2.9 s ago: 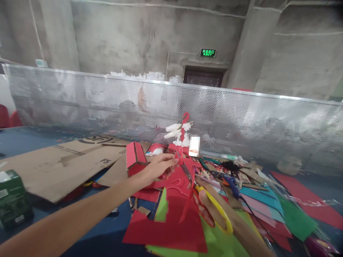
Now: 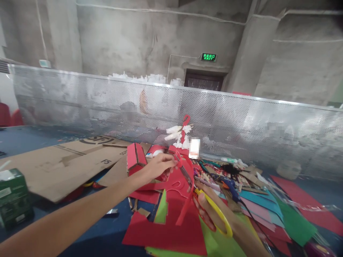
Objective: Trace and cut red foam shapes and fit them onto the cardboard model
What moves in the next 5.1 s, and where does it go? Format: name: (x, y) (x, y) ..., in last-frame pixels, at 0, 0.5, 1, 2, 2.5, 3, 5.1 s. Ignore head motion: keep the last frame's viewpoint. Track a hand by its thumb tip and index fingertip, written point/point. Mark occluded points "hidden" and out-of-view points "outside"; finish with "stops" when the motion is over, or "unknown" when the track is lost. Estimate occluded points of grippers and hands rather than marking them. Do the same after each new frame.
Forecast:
red foam strip with looped end: (188, 174) (188, 174) (189, 175) (189, 172) (189, 171) (192, 173) (173, 170)
right hand: (197, 192)/(196, 200) (195, 194)/(195, 199) (194, 194)/(195, 200) (194, 193)/(191, 194) (192, 194)/(191, 197) (192, 192)/(188, 193) unknown

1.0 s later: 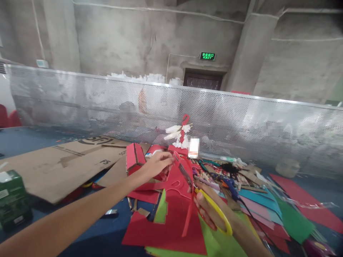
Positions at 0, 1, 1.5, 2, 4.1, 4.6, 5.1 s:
red foam strip with looped end: (188, 174) (188, 171) (188, 171) (191, 173) (173, 170) stops
left hand: (175, 160)/(171, 166) (176, 157)/(172, 167) (178, 158)/(172, 168) (179, 161)/(175, 169) (175, 166)/(174, 165) stops
right hand: (194, 193)/(195, 199) (193, 192)/(190, 194) (191, 193)/(191, 196) (191, 192)/(187, 193) unknown

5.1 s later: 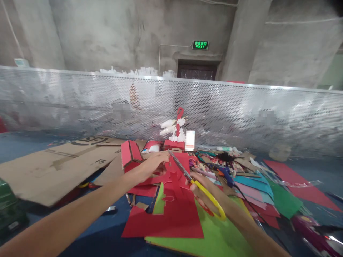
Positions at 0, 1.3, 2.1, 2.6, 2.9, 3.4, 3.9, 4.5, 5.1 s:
scissors with yellow and red handles: (198, 188) (216, 212) stops
red foam strip with looped end: (167, 165) (152, 167) (172, 162) (166, 175) (167, 178) (169, 180) (164, 177) (167, 181) (168, 175)
red foam strip with looped end: (155, 180) (155, 180) (155, 180) (162, 179) (164, 182) (167, 184) (162, 181) (164, 183) (167, 177)
left hand: (170, 162)/(167, 163) (166, 151)/(162, 155) (171, 164)/(170, 165) (146, 177)/(152, 177) (147, 183)/(156, 179) (151, 184)/(155, 183) (147, 176)/(153, 179) (152, 186)/(160, 178) (159, 178)/(158, 177)
right hand: (189, 187)/(189, 192) (201, 192)/(203, 186) (179, 153)/(179, 154) (183, 172)/(182, 170) (181, 182)/(180, 175) (180, 182)/(182, 178) (177, 170)/(175, 173) (185, 180)/(174, 178) (181, 171)/(178, 173)

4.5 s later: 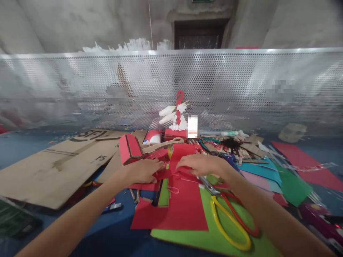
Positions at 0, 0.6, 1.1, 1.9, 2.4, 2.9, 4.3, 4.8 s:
red foam strip with looped end: (169, 174) (170, 170) (170, 157) (174, 173) (176, 167) (172, 170) (169, 162) (175, 163)
red foam strip with looped end: (167, 176) (170, 173) (170, 161) (174, 178) (176, 172) (173, 176) (170, 168) (177, 168)
left hand: (155, 181)/(162, 171) (160, 175)/(159, 173) (161, 162)/(159, 162) (165, 175)/(160, 173) (161, 168)/(160, 167) (167, 166)/(168, 163) (169, 161)/(173, 156) (160, 160)/(165, 158)
right hand: (188, 173)/(177, 171) (183, 165)/(180, 166) (183, 154)/(178, 147) (189, 167)/(189, 166) (197, 160)/(198, 158) (174, 170)/(170, 165) (177, 162)/(173, 161) (194, 163)/(190, 162)

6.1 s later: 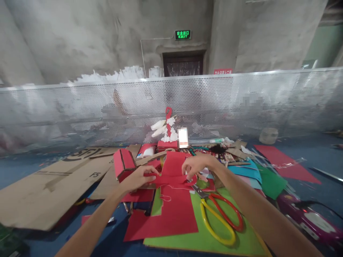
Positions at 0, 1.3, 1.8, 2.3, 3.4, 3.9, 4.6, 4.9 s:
red foam strip with looped end: (171, 180) (165, 184) (168, 181) (171, 162) (168, 155) (168, 160) (169, 169) (170, 171)
red foam strip with looped end: (171, 181) (164, 185) stops
red hexagonal cardboard model with handle: (125, 164) hidden (130, 182) (135, 179) stops
right hand: (190, 180)/(185, 177) (181, 181)/(178, 181) (184, 184)/(179, 181) (182, 163)/(181, 161) (183, 161)/(176, 155) (183, 166)/(180, 160) (185, 173)/(183, 168) (189, 172)/(184, 169)

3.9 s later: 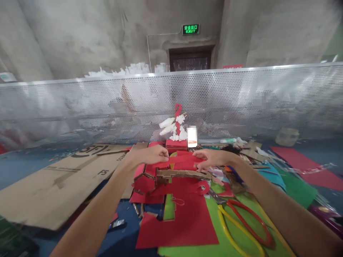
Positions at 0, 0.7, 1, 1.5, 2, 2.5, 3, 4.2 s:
red foam strip with looped end: (180, 160) (180, 169) (181, 172) (182, 171) (184, 172) (184, 173) (183, 167) (182, 172)
red hexagonal cardboard model with handle: (145, 179) (145, 179) (145, 179) (145, 179) (146, 181) (148, 172) (147, 166) (147, 166)
left hand: (168, 160)/(166, 162) (167, 165)/(168, 165) (166, 168)/(166, 168) (169, 171)/(167, 170) (171, 174)/(169, 171) (168, 176)/(170, 174) (164, 169)/(167, 166) (163, 173)/(167, 169)
right hand: (197, 167)/(192, 160) (197, 175)/(195, 169) (201, 174)/(195, 170) (201, 175)/(196, 174) (201, 176)/(196, 170) (201, 174)/(199, 172) (200, 169)/(200, 165) (199, 171)/(197, 168)

